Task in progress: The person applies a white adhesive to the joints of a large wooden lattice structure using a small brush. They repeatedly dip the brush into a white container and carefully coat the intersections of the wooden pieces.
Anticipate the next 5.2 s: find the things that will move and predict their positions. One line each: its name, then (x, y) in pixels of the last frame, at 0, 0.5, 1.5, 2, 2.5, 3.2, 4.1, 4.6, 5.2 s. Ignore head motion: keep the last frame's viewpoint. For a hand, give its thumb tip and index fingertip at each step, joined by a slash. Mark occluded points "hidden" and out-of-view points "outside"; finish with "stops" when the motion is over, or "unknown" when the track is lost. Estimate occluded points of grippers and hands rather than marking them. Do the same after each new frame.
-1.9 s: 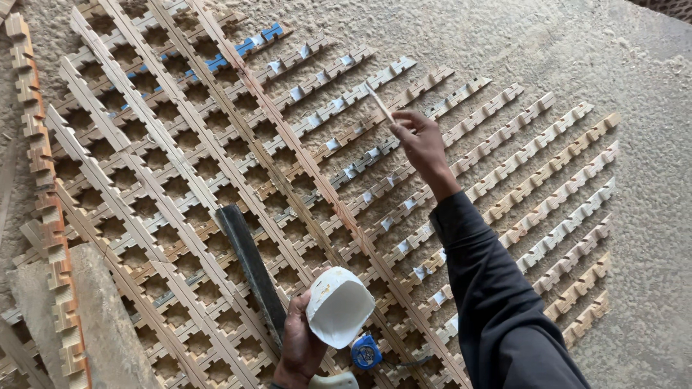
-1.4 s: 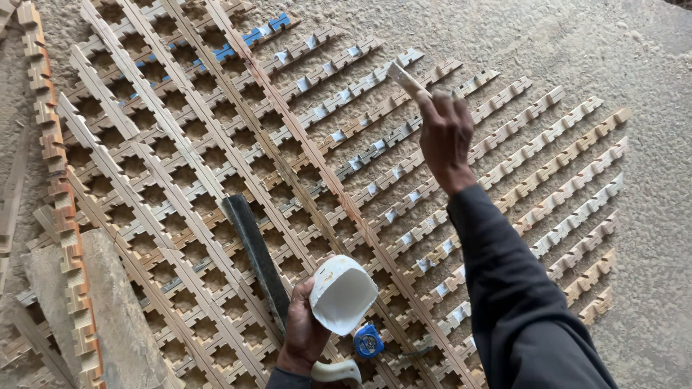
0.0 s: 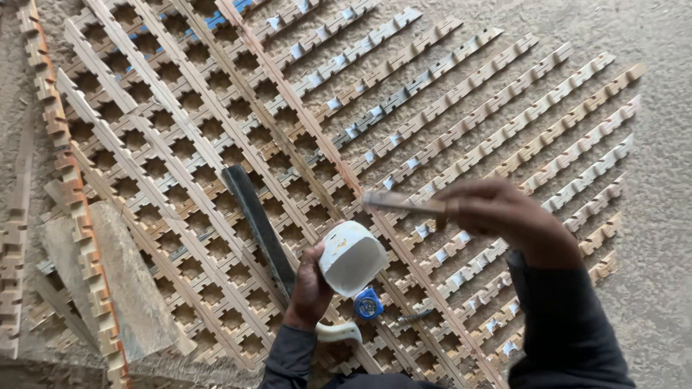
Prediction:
white plastic glue container: (353, 258) (345, 259) (353, 261) (367, 263) (355, 259) (350, 260) (356, 265) (358, 267) (365, 271)
flat wooden glue applicator stick: (405, 204) (406, 85) (389, 289) (393, 295) (446, 135) (413, 113) (432, 141) (458, 167) (454, 193)
left hand: (321, 245)/(341, 225) (309, 243)/(335, 225) (324, 246)/(344, 224) (338, 251)/(353, 227) (325, 240)/(353, 231) (318, 244)/(343, 234) (325, 249)/(349, 236) (331, 252)/(353, 236) (335, 255)/(355, 241)
right hand: (453, 208)/(431, 209) (412, 98)/(410, 89) (409, 291)/(391, 285) (405, 292)/(392, 290) (469, 143)/(457, 136) (424, 127)/(421, 115) (438, 161)/(437, 149) (471, 189)/(468, 178) (469, 219)/(462, 209)

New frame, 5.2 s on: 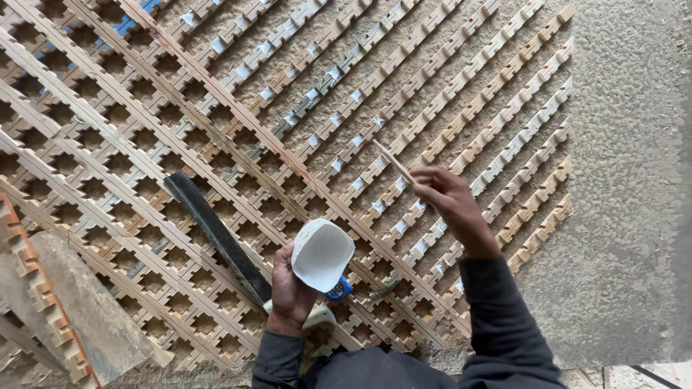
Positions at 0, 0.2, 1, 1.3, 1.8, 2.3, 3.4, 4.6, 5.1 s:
white plastic glue container: (322, 255) (328, 258) (380, 301) (374, 301) (368, 299) (368, 300) (351, 304) (351, 326) (370, 343)
flat wooden glue applicator stick: (397, 164) (403, 234) (413, 355) (444, 268) (430, 161) (426, 173) (435, 120) (412, 378) (440, 380)
left hand: (288, 245)/(309, 227) (297, 242)/(321, 229) (352, 285)/(365, 261) (347, 285)/(360, 260) (336, 283)/(361, 273) (340, 283)/(363, 273) (321, 291)/(345, 277) (308, 343)/(336, 311) (336, 334)/(350, 317)
right hand: (415, 187)/(408, 179) (437, 255)/(421, 243) (436, 359)/(412, 350) (483, 283)/(461, 274) (439, 179)/(436, 168) (434, 192)/(430, 177) (455, 135)/(445, 132) (451, 381)/(422, 371) outside

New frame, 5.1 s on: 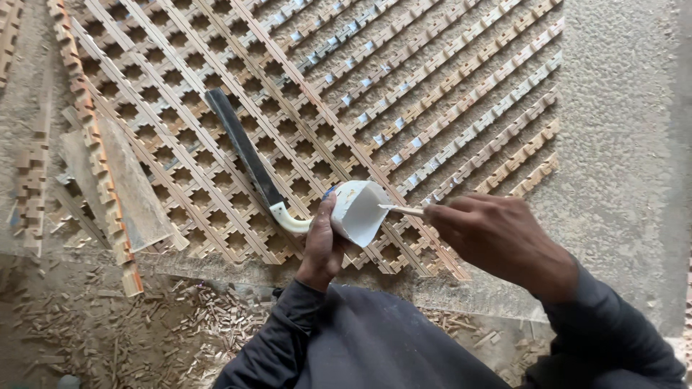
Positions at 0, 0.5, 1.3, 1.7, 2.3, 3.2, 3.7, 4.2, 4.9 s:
white plastic glue container: (359, 212) (366, 223) (349, 215) (334, 203) (341, 211) (343, 209) (345, 206) (352, 208) (369, 228)
flat wooden glue applicator stick: (410, 211) (400, 240) (371, 261) (400, 235) (447, 128) (443, 127) (446, 116) (435, 181) (384, 236)
left hand: (331, 193)/(345, 194) (337, 204)/(348, 196) (314, 213)/(326, 187) (304, 201)/(324, 180) (316, 201)/(336, 192) (317, 198)/(338, 191) (318, 196)/(341, 190) (320, 195)/(347, 188) (342, 210)/(364, 205)
right hand: (439, 225)/(428, 223) (432, 255)/(422, 251) (388, 269)/(372, 268) (422, 250)/(407, 246) (449, 141)/(448, 127) (448, 142)/(447, 129) (462, 134)/(454, 126) (459, 201)/(449, 187) (395, 246)/(401, 255)

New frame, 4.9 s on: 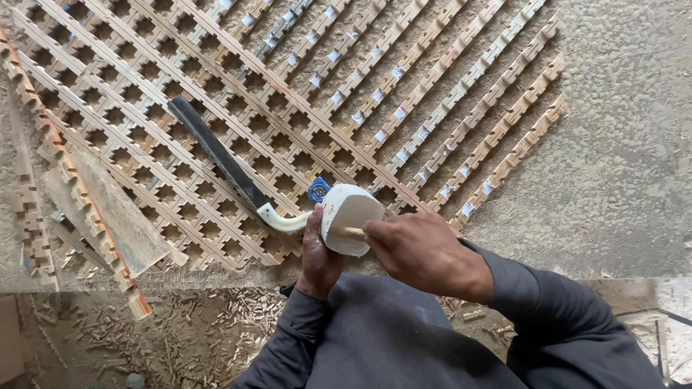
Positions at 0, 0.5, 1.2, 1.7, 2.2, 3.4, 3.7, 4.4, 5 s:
white plastic glue container: (351, 219) (350, 216) (343, 213) (343, 213) (355, 216) (364, 221) (365, 220) (364, 220) (379, 226)
flat wooden glue applicator stick: (360, 232) (401, 210) (443, 103) (442, 123) (393, 238) (478, 128) (468, 122) (436, 203) (391, 243)
left hand: (319, 206)/(343, 196) (319, 200)/(343, 190) (310, 201)/(335, 189) (312, 201)/(335, 189) (322, 202)/(347, 193) (334, 201)/(359, 197) (335, 202)/(359, 198) (336, 200)/(360, 198) (355, 204)/(376, 203)
right hand: (372, 242)/(382, 249) (434, 205)/(413, 200) (456, 120)/(453, 109) (454, 136)/(448, 125) (421, 231)/(402, 231) (489, 145)/(484, 133) (480, 142)/(476, 135) (482, 211)/(460, 198) (410, 249)/(407, 252)

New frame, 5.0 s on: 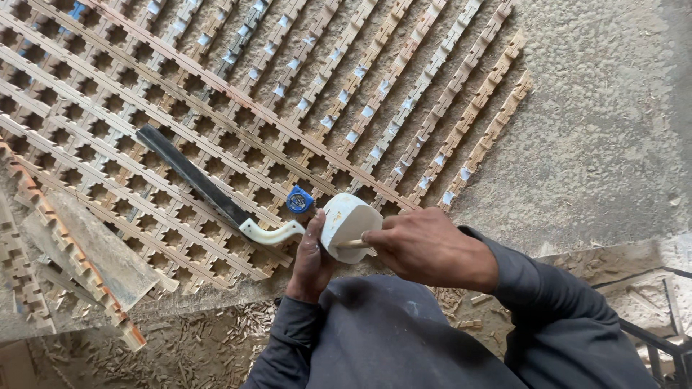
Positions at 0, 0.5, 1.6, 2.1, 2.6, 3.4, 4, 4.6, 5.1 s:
white plastic glue container: (350, 227) (341, 225) (344, 224) (365, 226) (370, 224) (360, 224) (361, 227) (364, 226) (365, 218)
flat wooden glue applicator stick: (358, 244) (417, 179) (440, 167) (392, 246) (392, 248) (485, 147) (510, 164) (504, 170) (447, 211)
left hand: (322, 209)/(345, 204) (310, 208)/(337, 204) (313, 206)/(336, 200) (338, 205)/(358, 205) (345, 200)/(363, 207) (334, 204)/(355, 202) (336, 206)/(358, 203) (339, 205)/(362, 203) (340, 198)/(360, 198)
right hand: (375, 248)/(375, 251) (460, 174)/(443, 169) (467, 176)/(455, 170) (408, 249)/(402, 250) (408, 237)/(400, 241) (499, 162)/(501, 148) (525, 184)/(527, 168) (518, 187)/(517, 173) (481, 212)/(472, 229)

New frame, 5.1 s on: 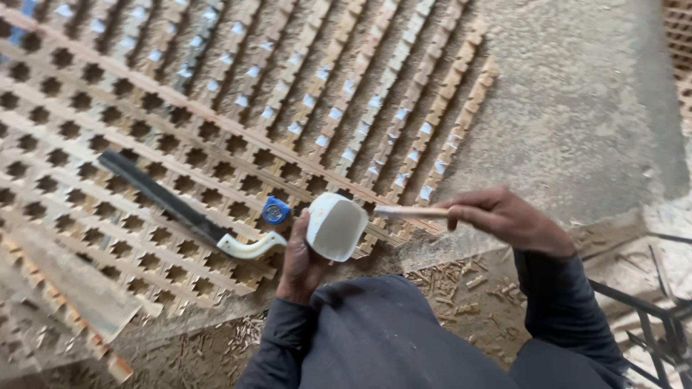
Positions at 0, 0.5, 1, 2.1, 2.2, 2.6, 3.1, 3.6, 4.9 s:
white plastic glue container: (336, 226) (334, 220) (300, 192) (234, 169) (233, 170) (243, 170) (220, 164) (225, 161) (233, 165)
flat wooden glue applicator stick: (413, 213) (338, 232) (314, 148) outside outside outside (182, 3) (228, 156) outside
left hand: (308, 208)/(330, 205) (308, 203)/(328, 205) (268, 180)/(291, 174) (195, 162)/(230, 152) (193, 162)/(228, 153) (206, 162)/(239, 152) (175, 157)/(213, 143) (185, 157)/(215, 147) (192, 159)/(222, 145)
right hand: (446, 211)/(440, 229) (349, 232)/(349, 234) (341, 127)/(341, 147) outside outside outside (205, 9)/(202, 11) (240, 153)/(232, 155) outside

